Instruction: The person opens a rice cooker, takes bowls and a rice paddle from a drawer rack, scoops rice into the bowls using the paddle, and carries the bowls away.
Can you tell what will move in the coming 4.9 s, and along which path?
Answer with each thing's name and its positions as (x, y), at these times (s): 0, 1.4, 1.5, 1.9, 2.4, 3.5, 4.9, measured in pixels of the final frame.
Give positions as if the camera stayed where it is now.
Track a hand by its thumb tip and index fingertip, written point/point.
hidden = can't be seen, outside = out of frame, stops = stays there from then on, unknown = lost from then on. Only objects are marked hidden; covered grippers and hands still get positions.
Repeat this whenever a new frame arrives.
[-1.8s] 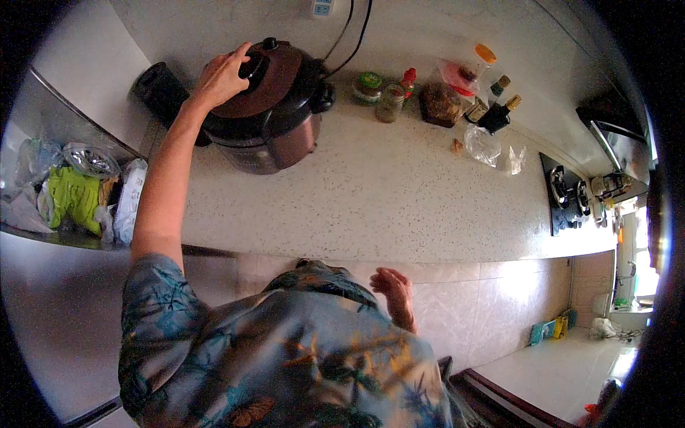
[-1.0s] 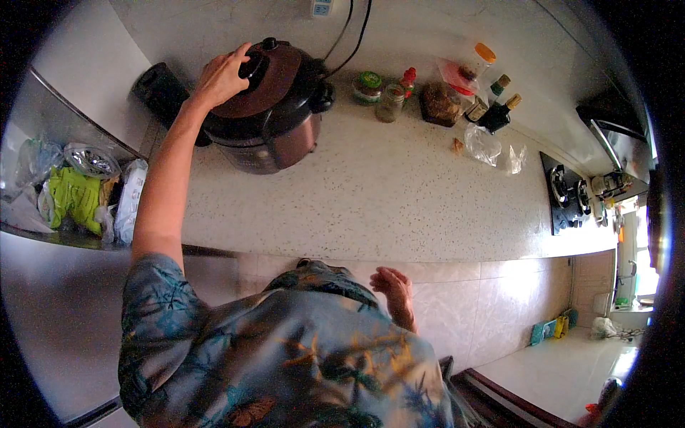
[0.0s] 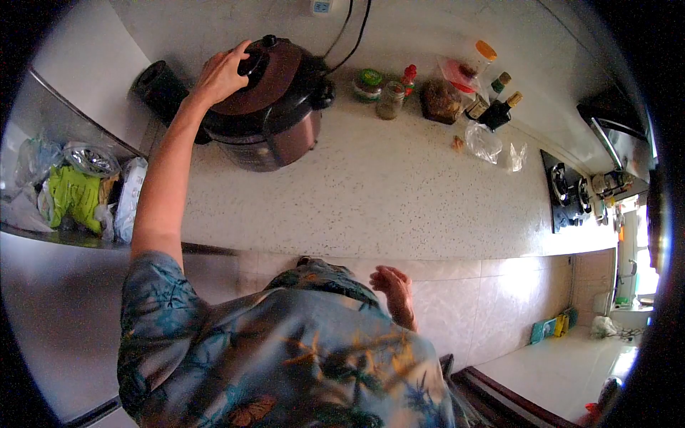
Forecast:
brown and black rice cooker lid: (263, 79) (263, 79) (263, 79) (263, 79) (264, 81) (261, 87) (208, 66)
left hand: (243, 75)/(249, 41) (242, 76)/(248, 41) (242, 76)/(248, 41) (245, 77)/(246, 42) (268, 55)/(242, 58) (261, 61)/(246, 56) (198, 41)/(187, 41)

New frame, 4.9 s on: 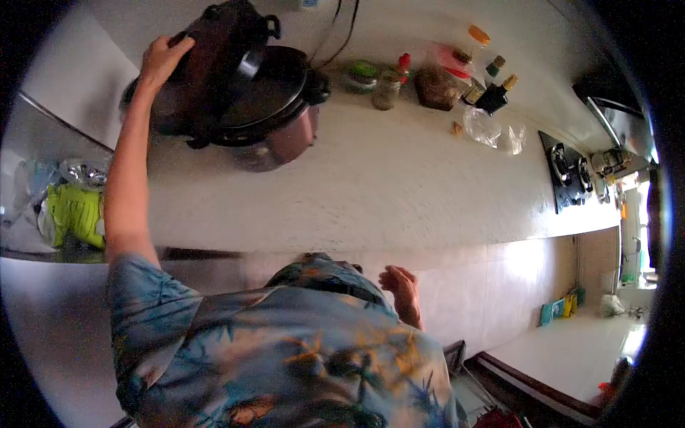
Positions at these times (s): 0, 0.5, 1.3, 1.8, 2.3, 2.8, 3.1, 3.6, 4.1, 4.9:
brown and black rice cooker lid: (201, 66) (146, 158) (182, 195) (215, 181) (306, 247) hidden hidden hidden hidden hidden
left hand: (188, 42)/(177, 44) (126, 148)/(117, 159) (183, 187)/(168, 189) (205, 170)/(182, 170) (445, 253)/(436, 254) (525, 272)/(522, 271) (554, 283)/(553, 281) (579, 276)/(577, 275) (588, 257)/(585, 256) (586, 259)/(586, 264)
right hand: (394, 269)/(386, 269) (387, 261)/(381, 262) (384, 271)/(377, 272) (425, 281)/(417, 282) (483, 326)/(477, 324) (497, 352)/(495, 352) (459, 383)/(457, 381) (545, 337)/(546, 337) (572, 301)/(570, 303) (584, 243)/(580, 243)

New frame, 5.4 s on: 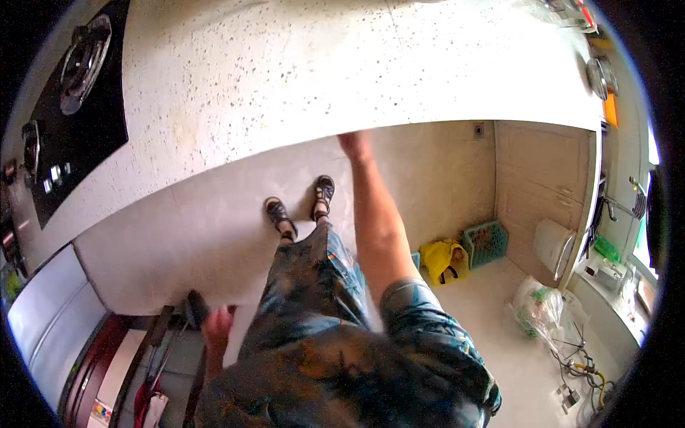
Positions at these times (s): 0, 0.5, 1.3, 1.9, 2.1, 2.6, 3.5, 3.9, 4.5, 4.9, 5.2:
black-fronted dish rack drawer: (338, 143) (340, 176) (346, 183) (346, 183) (346, 183) (346, 183) (346, 183) (346, 183) (346, 183) (341, 191) (327, 174)
shiny stainless steel bowl: hidden hidden hidden hidden hidden (334, 173) (278, 185) (257, 205) hidden hidden hidden
white rice paddle: hidden (362, 144) hidden hidden hidden hidden hidden hidden (367, 165) (323, 220) (313, 185)
left hand: (225, 314)/(222, 312) (230, 282)/(230, 290) (298, 134)/(305, 137) (281, 125)/(286, 126) (278, 138)/(281, 141) (318, 161)/(319, 166) (269, 171)/(277, 170) (244, 206)/(251, 198) unknown
right hand: (358, 112)/(346, 103) (361, 178)/(352, 170) (364, 158)/(367, 150) (367, 120)/(366, 111) (368, 120)/(367, 111) (367, 124)/(365, 116) (339, 163)/(339, 157) (362, 145)/(358, 150) (361, 184)/(361, 191) (343, 223)/(338, 220) (342, 186)/(342, 183)

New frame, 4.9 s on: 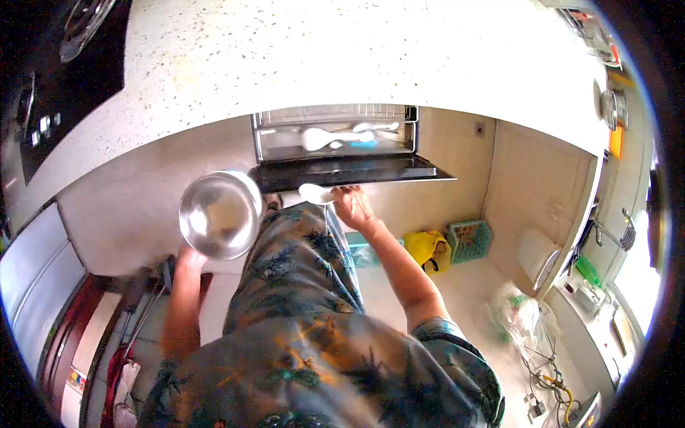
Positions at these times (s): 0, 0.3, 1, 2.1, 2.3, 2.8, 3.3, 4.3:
black-fronted dish rack drawer: (342, 165) (332, 144) (201, 263) hidden hidden hidden hidden hidden
shiny stainless steel bowl: hidden hidden (179, 307) (67, 320) (59, 312) (42, 302) (26, 285) hidden
stainless steel bowl: hidden hidden (176, 289) (88, 326) (77, 318) (52, 313) (33, 294) (9, 238)
white rice paddle: (318, 194) (314, 154) (175, 287) (48, 292) (41, 287) hidden hidden hidden
right hand: (339, 200)/(335, 196) (345, 160)/(346, 157) (176, 316)/(189, 299) (60, 309)/(59, 298) (53, 303)/(50, 292) (39, 291)/(40, 286) (25, 275)/(26, 270) unknown

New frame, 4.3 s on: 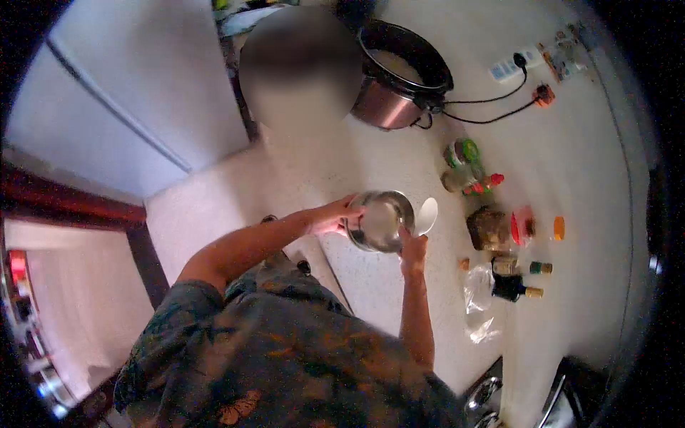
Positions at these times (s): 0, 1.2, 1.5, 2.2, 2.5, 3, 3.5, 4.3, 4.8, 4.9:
shiny stainless steel bowl: (384, 221) (354, 139) (315, 99) (311, 61) (310, 55) (310, 58) (318, 59) (367, 23) (359, 25) (358, 26)
stainless steel bowl: (353, 217) (370, 213) stops
white rice paddle: (426, 217) (437, 132) (438, 100) (394, 60) (386, 63) (377, 65) (388, 56) (383, 26) (363, 27) (361, 28)
scoop of cooked white rice: hidden hidden hidden hidden hidden hidden (380, 51) (373, 21) (350, 24) (349, 24)
left hand: (363, 208)/(368, 201) (331, 139)/(345, 134) (289, 101)/(305, 92) (284, 55)/(297, 55) (285, 49)/(296, 50) (278, 53)/(290, 57) (284, 55)/(293, 54) (349, 12)/(354, 25) (338, 17)/(344, 26) (336, 18)/(342, 27)
right hand: (399, 229)/(404, 229) (391, 157)/(392, 156) (436, 116)/(432, 118) (403, 63)/(409, 65) (393, 63)/(399, 64) (381, 67)/(386, 72) (400, 61)/(403, 67) (403, 38)/(401, 32) (386, 40)/(380, 33) (386, 40)/(379, 34)

